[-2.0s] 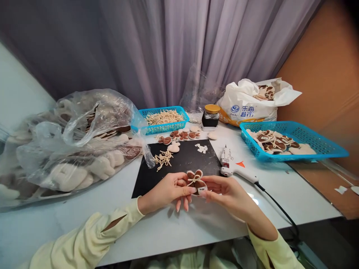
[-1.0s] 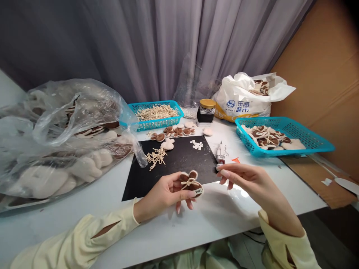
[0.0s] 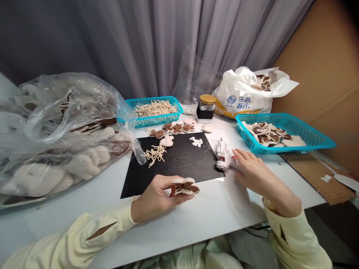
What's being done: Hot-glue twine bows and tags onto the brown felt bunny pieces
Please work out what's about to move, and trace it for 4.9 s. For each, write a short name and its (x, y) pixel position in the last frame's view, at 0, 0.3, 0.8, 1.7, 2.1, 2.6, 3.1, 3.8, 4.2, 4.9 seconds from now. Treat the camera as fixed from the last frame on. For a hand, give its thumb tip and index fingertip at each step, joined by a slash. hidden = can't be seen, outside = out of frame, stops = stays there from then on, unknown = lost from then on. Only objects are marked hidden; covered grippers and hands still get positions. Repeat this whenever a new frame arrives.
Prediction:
brown felt bunny with bow and tag: (186, 188) (181, 193) (179, 184) (179, 188) (180, 188) (181, 177) (179, 173) (177, 172) (172, 168) (175, 183)
white hot glue gun: (228, 160) (229, 160) (253, 192) (244, 192) (242, 191) (245, 189) (282, 197) (234, 186) (256, 162) (224, 167)
left hand: (192, 197)/(194, 192) (187, 197)/(193, 190) (184, 193)/(190, 183) (185, 196)/(189, 187) (185, 197)/(191, 188) (188, 184)/(189, 182) (187, 179)/(191, 180) (183, 179)/(182, 173) (177, 173)/(181, 174) (184, 191)/(183, 186)
right hand: (237, 168)/(228, 155) (235, 168)/(229, 162) (254, 205)/(239, 210) (245, 203)/(236, 212) (243, 203)/(235, 211) (241, 202)/(236, 212) (279, 209)/(262, 208) (239, 191)/(234, 203) (250, 168)/(246, 165) (198, 191)/(194, 193)

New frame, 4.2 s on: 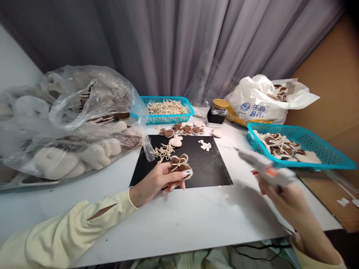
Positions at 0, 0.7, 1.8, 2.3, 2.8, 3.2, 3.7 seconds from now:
brown felt bunny with bow and tag: (182, 167) (185, 183) (185, 174) stops
white hot glue gun: (269, 172) (239, 174) (265, 216) (255, 211) (254, 209) stops
left hand: (188, 173)/(189, 174) (193, 192)/(193, 187) (191, 184)/(193, 183) stops
right hand: (261, 178)/(257, 174) (209, 194)/(206, 195) (257, 225)/(245, 232) (246, 225)/(236, 229) (246, 218)/(239, 229) (246, 220)/(237, 228) (242, 218)/(236, 232)

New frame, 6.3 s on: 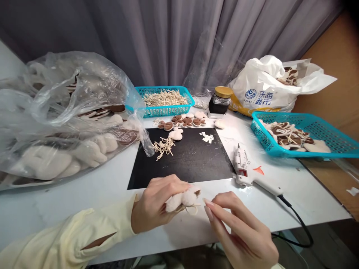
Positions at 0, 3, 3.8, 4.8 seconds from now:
white hot glue gun: (250, 174) (240, 171) (253, 193) (233, 167)
brown felt bunny with white back: (176, 134) (176, 134) (193, 162) (195, 186)
left hand: (195, 206)/(199, 195) (176, 130)/(173, 121) (193, 167)/(190, 162) (196, 189)/(199, 186)
right hand: (213, 212)/(208, 206) (253, 181)/(243, 165) (240, 198)/(226, 203) (215, 180)/(215, 174)

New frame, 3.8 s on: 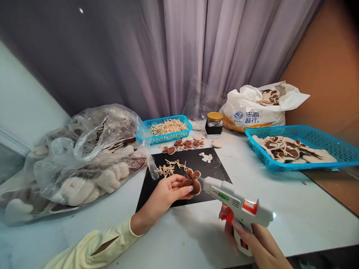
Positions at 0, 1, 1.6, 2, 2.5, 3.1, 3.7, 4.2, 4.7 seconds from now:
white hot glue gun: (240, 207) (218, 184) (218, 184) (218, 184) (218, 184) (218, 184) (218, 184) (223, 186) (224, 209)
brown felt bunny with white back: (192, 182) (194, 204) (192, 200) (191, 203) (191, 203) (190, 203) (191, 198) (189, 196) (189, 195)
left hand: (193, 186)/(191, 182) (196, 207)/(200, 205) (196, 203)/(200, 197) (194, 195)/(200, 200) (196, 199)/(200, 200) (196, 198)/(200, 199) (193, 193)/(197, 198) (193, 191)/(195, 196) (192, 190)/(195, 195)
right hand: (235, 214)/(226, 222) (212, 197)/(211, 192) (210, 196)/(203, 203) (209, 198)/(200, 205) (209, 198)/(199, 205) (205, 200)/(193, 200) (239, 201)/(231, 179) (245, 198)/(239, 185) (248, 224)/(258, 260)

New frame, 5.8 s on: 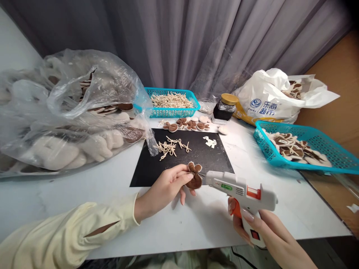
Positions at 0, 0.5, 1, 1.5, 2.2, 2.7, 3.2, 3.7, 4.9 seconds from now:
white hot glue gun: (241, 196) (243, 197) (246, 198) (248, 199) (249, 202) (245, 174) (242, 158) stops
brown felt bunny with white back: (194, 176) (195, 178) (195, 177) (196, 178) (196, 179) (193, 172) (194, 176) (185, 172) (189, 170)
cream twine bow: (185, 146) (185, 146) (185, 146) (185, 146) (185, 146) (185, 146) (185, 146) (182, 146) (197, 174)
left hand: (195, 173)/(199, 174) (198, 177)/(201, 173) (199, 178)/(202, 173) (199, 181)/(202, 174) (201, 181)/(200, 178) (194, 176)/(189, 167) (197, 185)/(199, 174) (190, 181)/(190, 171) (191, 174)/(194, 170)

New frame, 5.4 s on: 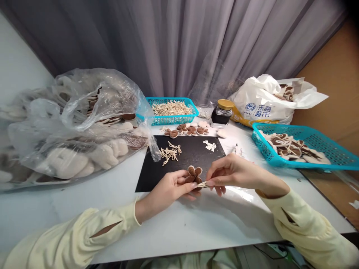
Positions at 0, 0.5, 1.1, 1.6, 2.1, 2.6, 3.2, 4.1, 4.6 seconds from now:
white hot glue gun: (237, 153) (237, 153) (237, 153) (237, 153) (237, 153) (237, 153) (246, 173) (248, 209) (248, 209)
cream twine bow: (201, 185) (198, 180) (197, 179) (197, 179) (197, 177) (192, 173) stops
left hand: (199, 184)/(202, 175) (201, 188)/(203, 183) (198, 175)/(202, 183) (197, 176)/(199, 185) (200, 185)/(203, 182) (200, 184)/(199, 181) (198, 184)/(200, 183) (199, 184)/(202, 178) (199, 184)/(203, 179)
right hand: (210, 183)/(210, 186) (204, 180)/(208, 172) (204, 180)/(205, 173) (204, 181)/(205, 174) (205, 179)/(205, 173) (238, 174)/(233, 168) (253, 184)/(249, 177) (245, 221)/(239, 233) (243, 218)/(243, 239)

